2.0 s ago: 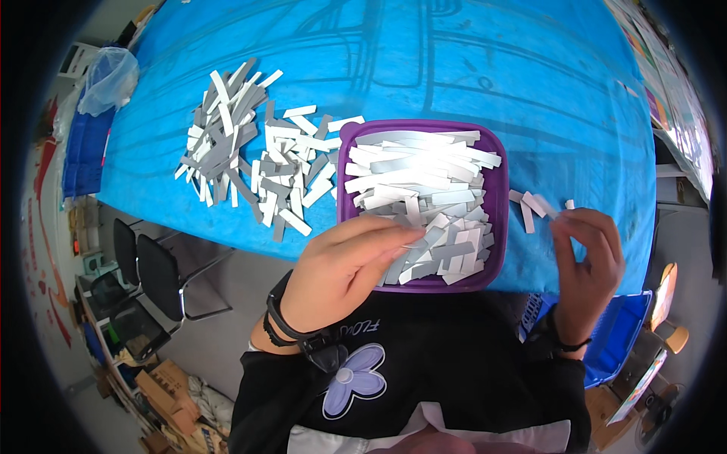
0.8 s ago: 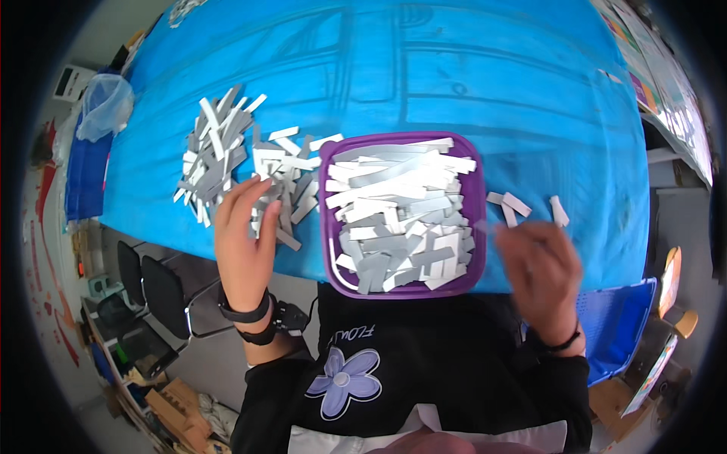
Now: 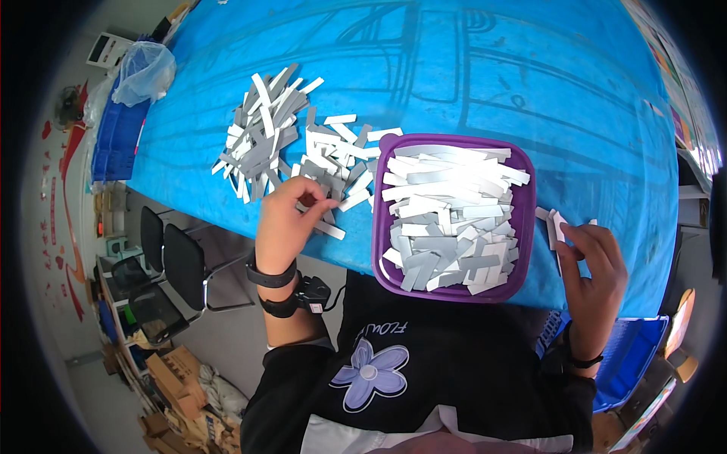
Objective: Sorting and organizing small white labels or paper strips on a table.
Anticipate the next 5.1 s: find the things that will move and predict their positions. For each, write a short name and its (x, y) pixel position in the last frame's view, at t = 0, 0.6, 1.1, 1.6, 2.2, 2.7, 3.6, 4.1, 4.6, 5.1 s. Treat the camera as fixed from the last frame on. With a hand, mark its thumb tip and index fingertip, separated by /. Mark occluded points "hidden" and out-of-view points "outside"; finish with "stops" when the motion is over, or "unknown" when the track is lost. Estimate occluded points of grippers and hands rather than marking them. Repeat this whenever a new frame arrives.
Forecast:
gray-backed paper strip: hidden hidden hidden hidden (316, 180) (456, 273) (419, 249) (429, 236) (433, 236) hidden
left hand: (331, 208)/(320, 197) (411, 333)/(415, 330) (340, 211)/(330, 183) (340, 197)/(333, 177) (319, 189)/(320, 185) (435, 272)/(442, 262) (417, 251)/(420, 235) (423, 244)/(421, 242) (433, 251)/(430, 244) (422, 268)/(425, 233)
right hand: (561, 244)/(569, 226) (462, 322)/(448, 307) (581, 240)/(587, 205) (564, 244)/(575, 216) (542, 248)/(550, 214) (480, 277)/(475, 263) (494, 305)/(486, 298) (492, 265)/(493, 256) (471, 282)/(469, 269) (493, 281)/(465, 227)

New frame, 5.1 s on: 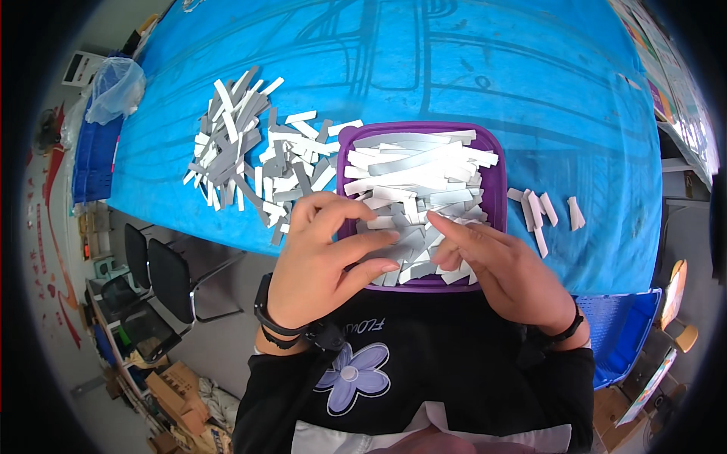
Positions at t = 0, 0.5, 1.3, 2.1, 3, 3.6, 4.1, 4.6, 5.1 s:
left hand: (391, 260)/(390, 224) (404, 268)/(414, 247) (295, 235)/(298, 218) (410, 289)/(427, 271) (293, 239)/(285, 217) (263, 202)/(264, 187) (414, 267)/(411, 254) (400, 262)/(420, 246) (388, 261)/(393, 256)
right hand: (468, 267)/(431, 214) (459, 249)/(439, 188) (530, 230)/(520, 205) (451, 293)/(428, 276) (463, 259)/(465, 248) (462, 264)/(467, 259) (428, 292)/(426, 250) (462, 262)/(457, 253) (471, 279)/(464, 263)

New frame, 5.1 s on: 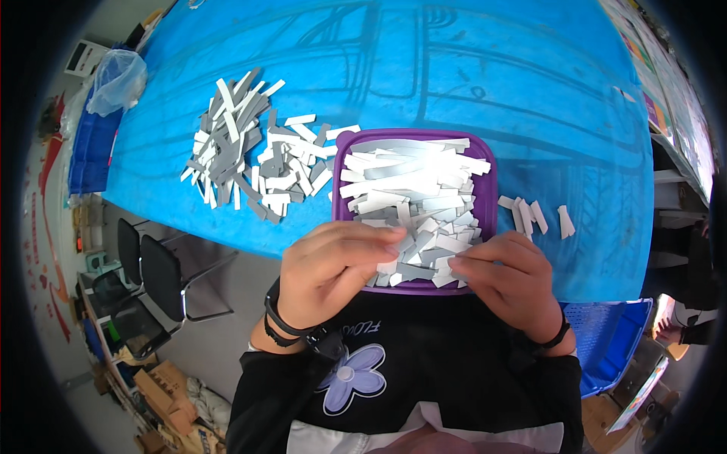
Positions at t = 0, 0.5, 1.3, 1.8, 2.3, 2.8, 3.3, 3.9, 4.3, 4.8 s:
left hand: (381, 262)/(386, 257) (408, 282)/(413, 272) (227, 266)/(216, 268) (330, 257)/(326, 251) (360, 237)/(360, 231) (370, 224)/(367, 218) (366, 226)/(363, 221) (354, 230)/(356, 228) (348, 238)/(348, 240) (349, 249)/(350, 250)
right hand: (462, 281)/(455, 265) (430, 284)/(418, 263) (587, 232)/(595, 218) (382, 303)/(324, 270) (301, 201)/(264, 198) (304, 235)/(304, 214) (304, 234)/(301, 219) (293, 250)/(289, 237) (295, 249)/(289, 239) (293, 240)/(287, 236)

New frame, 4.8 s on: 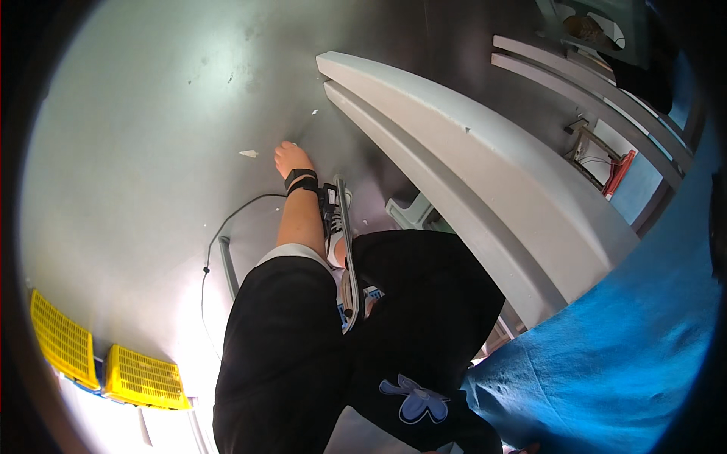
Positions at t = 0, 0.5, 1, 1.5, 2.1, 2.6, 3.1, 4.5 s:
short white paper strip: hidden (287, 150) (330, 158) (420, 303) (509, 446) hidden hidden hidden
white paper strip: hidden hidden hidden hidden hidden hidden (558, 385) (487, 420)
left hand: (288, 144)/(286, 146) (284, 155)/(281, 154) (324, 151)/(321, 148) (235, 107)/(226, 97) (509, 442)/(512, 443) (557, 402)/(575, 395) (552, 390)/(561, 386) (507, 428)/(513, 423)
right hand: (521, 435)/(520, 430) (525, 433)/(522, 429) (496, 422)/(488, 414) outside (476, 419)/(493, 422) (486, 401)/(498, 401) (493, 387)/(500, 386) (485, 422)/(490, 425)

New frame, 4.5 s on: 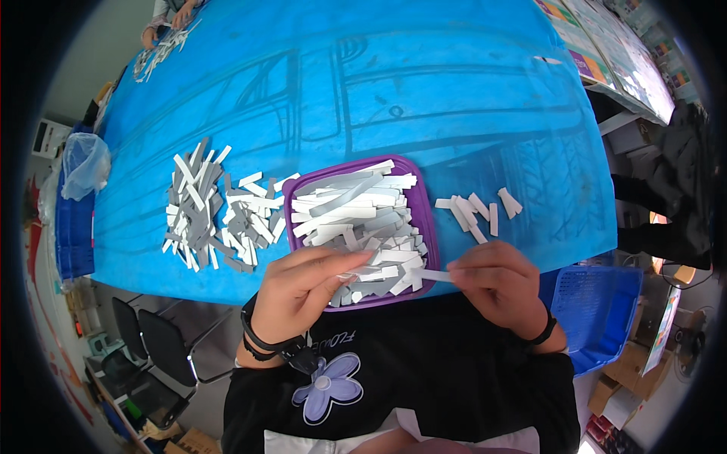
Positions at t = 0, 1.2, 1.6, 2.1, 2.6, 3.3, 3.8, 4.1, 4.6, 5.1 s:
white paper strip: (434, 275) (492, 218) stops
white paper strip: hidden hidden hidden hidden hidden hidden hidden (386, 295) (405, 302) (516, 222)
left hand: (340, 274)/(361, 250) (358, 280)/(369, 264) (367, 287)/(375, 277) (370, 315)/(381, 297) (355, 281)/(369, 261) (360, 282)/(375, 268) (356, 288)/(365, 271) (368, 303)/(374, 290) (360, 324)/(369, 303) (275, 248)/(257, 217)
right hand: (454, 276)/(454, 271) (393, 277)/(382, 258) (405, 265)/(397, 250) (432, 291)/(415, 280) (497, 231)/(498, 193) (411, 290)/(397, 273) (387, 286)/(376, 258) (390, 309)/(381, 297) (436, 303)/(431, 299) (523, 195)/(525, 176)

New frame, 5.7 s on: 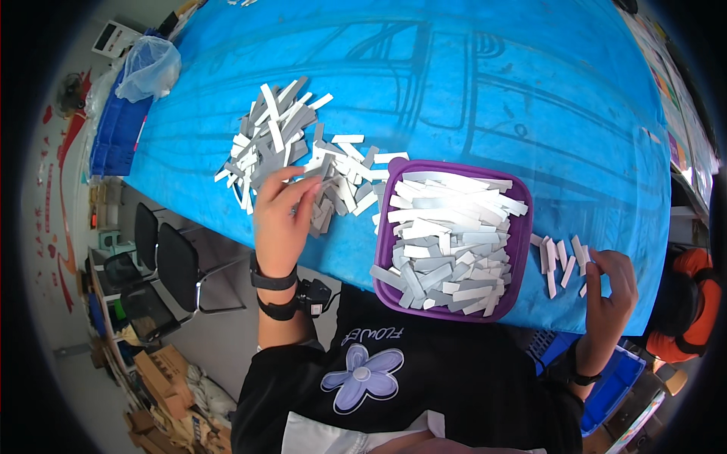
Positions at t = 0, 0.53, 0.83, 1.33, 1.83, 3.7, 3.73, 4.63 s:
gray-backed paper strip: (311, 174) (450, 278) (467, 280) (465, 296) hidden hidden hidden hidden
left hand: (316, 190)/(317, 177) (445, 273)/(440, 265) (448, 286)/(451, 275) (453, 302)/(454, 290) (410, 269)/(422, 250) (312, 175)/(312, 163) (310, 174)/(308, 161) (286, 160)/(291, 154)
right hand: (591, 263)/(595, 252) (447, 303)/(454, 271) (472, 289)/(470, 276) (495, 298)/(488, 255) (482, 301)/(468, 276) unknown

